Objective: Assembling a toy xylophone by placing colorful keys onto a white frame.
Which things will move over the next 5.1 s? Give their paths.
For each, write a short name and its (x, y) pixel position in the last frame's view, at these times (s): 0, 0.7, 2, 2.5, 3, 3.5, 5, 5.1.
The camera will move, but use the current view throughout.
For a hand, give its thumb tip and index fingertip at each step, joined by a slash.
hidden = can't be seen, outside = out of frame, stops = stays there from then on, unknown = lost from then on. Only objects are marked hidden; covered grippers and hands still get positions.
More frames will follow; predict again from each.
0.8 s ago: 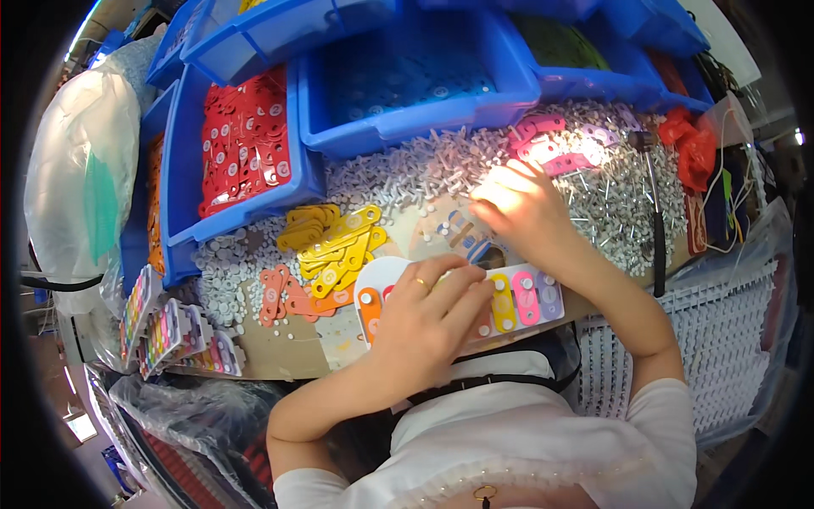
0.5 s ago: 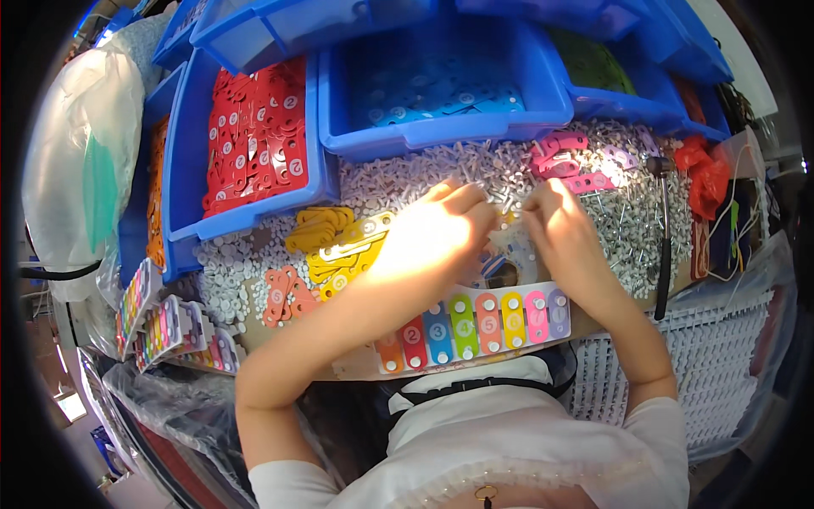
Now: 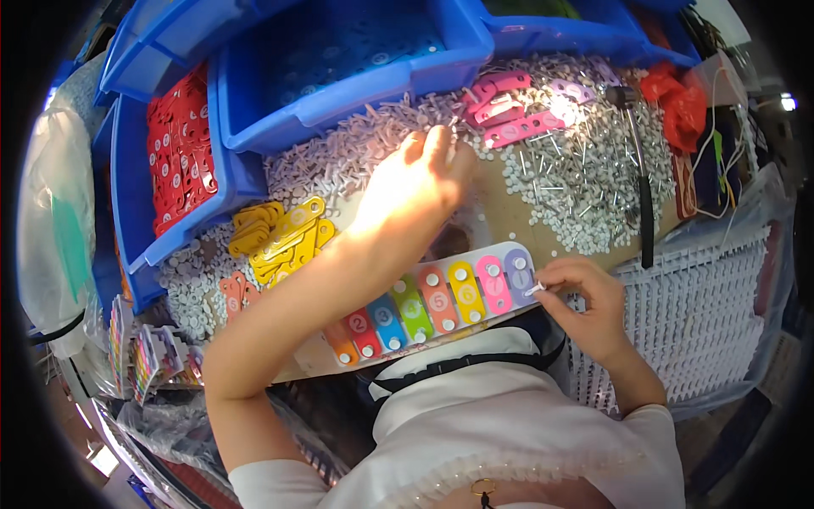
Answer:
toy xylophone with colorful keys: (417, 305) (418, 300) (423, 300) (424, 299) (416, 305) (394, 306) (413, 294) (417, 291)
small hammer with black handle: (640, 172) (640, 172) (639, 163) (577, 307) (532, 318) (464, 328) (496, 369) (462, 366)
left hand: (425, 191)/(461, 152) (483, 326)/(506, 304) (333, 296)/(326, 284) (404, 344)/(346, 271) (392, 345)/(334, 269) (391, 360)/(324, 267) (426, 355)/(370, 272) (436, 347)/(388, 267)
right hand: (540, 293)/(542, 283) (544, 290)/(538, 278) (635, 126)/(640, 112) (571, 296)/(560, 278) (523, 312)/(525, 300) (469, 324)/(462, 304) (484, 367)/(484, 348) (480, 369)/(481, 352)

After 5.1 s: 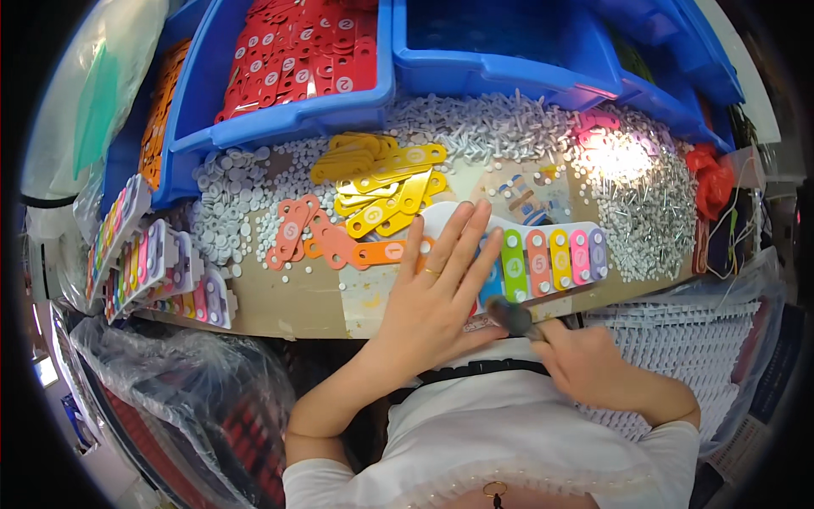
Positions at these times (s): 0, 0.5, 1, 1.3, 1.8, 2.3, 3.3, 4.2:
toy xylophone with colorful keys: (511, 263) (511, 268) (511, 270) (508, 273) (508, 274) (511, 278) (275, 405) hidden
small hammer with black handle: (544, 338) (585, 335) (642, 341) (636, 333) (678, 197) (689, 246) stops
left hand: (499, 328)/(493, 233) (498, 310)/(471, 219) (481, 316)/(464, 221) (483, 315)/(459, 222) (461, 302)/(430, 230) (463, 394)/(354, 280) (267, 411)/(267, 401) (135, 372)/(137, 363)
right hand: (540, 354)/(542, 339) (572, 342)/(570, 330) (614, 343)/(607, 336) (607, 341)/(607, 330) (670, 210)/(677, 192) (594, 248)/(584, 213) (241, 454)/(224, 420) (250, 453)/(209, 434)

